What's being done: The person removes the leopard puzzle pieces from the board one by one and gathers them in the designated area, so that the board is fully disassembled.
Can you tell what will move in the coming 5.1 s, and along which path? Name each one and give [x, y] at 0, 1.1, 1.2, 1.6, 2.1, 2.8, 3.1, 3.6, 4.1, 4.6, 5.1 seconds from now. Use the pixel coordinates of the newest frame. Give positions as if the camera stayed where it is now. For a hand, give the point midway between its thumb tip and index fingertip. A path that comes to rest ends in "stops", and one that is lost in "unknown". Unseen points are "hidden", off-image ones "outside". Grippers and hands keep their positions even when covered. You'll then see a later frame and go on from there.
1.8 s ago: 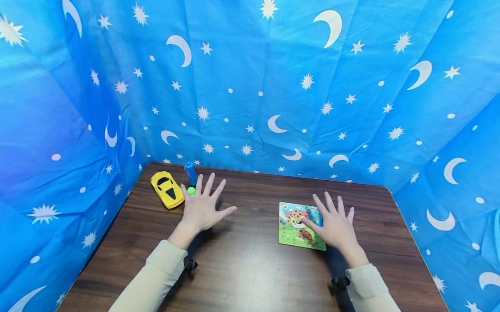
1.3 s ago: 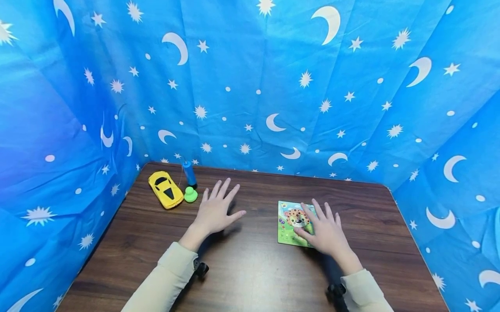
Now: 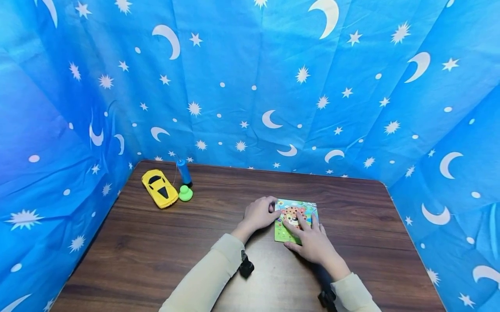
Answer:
sky-blue corner puzzle piece with leopard ear: [284, 206] [283, 206] [283, 206] [283, 204] [259, 203] [233, 201] stops
left hand: [283, 205] [285, 204] [285, 203] [283, 202] [258, 199] [232, 198] [231, 198] [230, 198] [249, 198] [277, 206] [290, 210]

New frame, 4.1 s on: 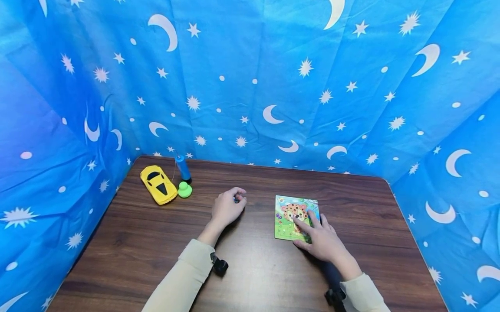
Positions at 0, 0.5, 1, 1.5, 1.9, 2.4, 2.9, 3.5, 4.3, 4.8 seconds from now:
puzzle piece with leopard forehead: [296, 205] [296, 205] [296, 205] [296, 205] [296, 206] [296, 205] [295, 205] [274, 200] [249, 199] [251, 200]
left hand: [249, 195] [278, 203] [291, 208] [292, 208] [293, 207] [295, 207] [293, 205] [272, 198] [248, 195] [249, 196]

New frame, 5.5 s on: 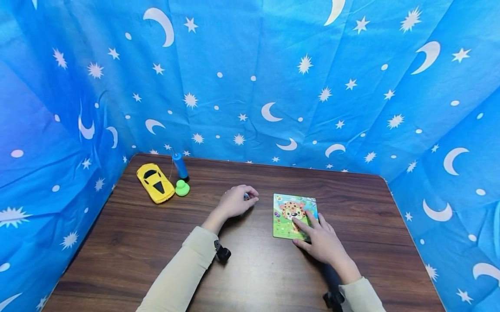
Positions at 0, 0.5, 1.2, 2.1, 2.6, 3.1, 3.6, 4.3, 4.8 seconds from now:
blue-green corner puzzle piece: [309, 205] [309, 205] [309, 205] [309, 205] [308, 205] [309, 205] [290, 198] [264, 200] [264, 201]
left hand: [261, 198] [285, 205] [302, 206] [305, 209] [306, 208] [308, 206] [290, 200] [264, 201] [263, 201]

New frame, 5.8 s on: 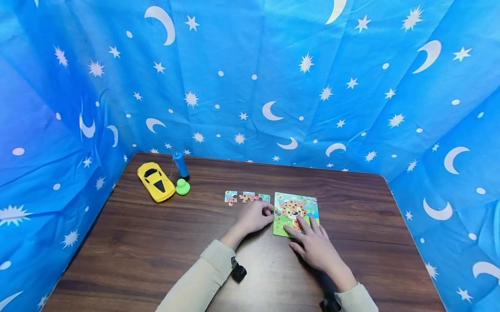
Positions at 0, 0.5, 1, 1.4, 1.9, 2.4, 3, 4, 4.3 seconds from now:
green edge puzzle piece with leopard cheek: [283, 212] [283, 212] [283, 212] [283, 213] [283, 212] [284, 211] [285, 211] [234, 210] [228, 212]
left hand: [278, 212] [285, 212] [287, 211] [287, 212] [285, 210] [286, 206] [285, 205] [235, 203] [229, 205]

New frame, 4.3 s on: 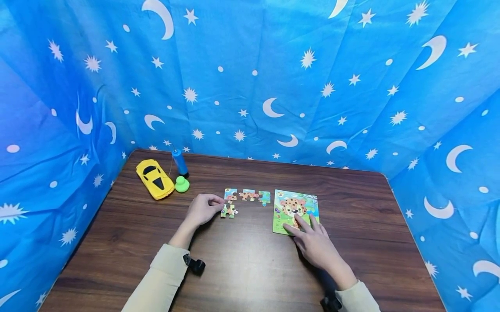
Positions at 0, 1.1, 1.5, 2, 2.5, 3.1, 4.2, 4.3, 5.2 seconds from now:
puzzle piece with leopard face: [295, 212] [295, 212] [295, 212] [295, 212] [295, 212] [297, 212] [297, 211] [297, 211] [272, 209]
left hand: [229, 203] [241, 200] [264, 206] [291, 213] [294, 215] [295, 216] [295, 215] [295, 215] [272, 211]

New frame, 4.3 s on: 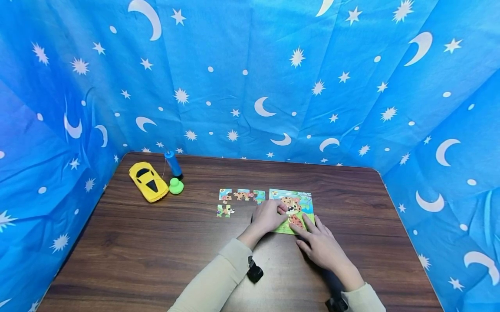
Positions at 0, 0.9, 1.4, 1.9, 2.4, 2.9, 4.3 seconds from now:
puzzle piece with leopard face: [291, 209] [266, 208] [242, 208] stops
left hand: [290, 213] [266, 210] [243, 210] [241, 213] [242, 210] [261, 210] [300, 214]

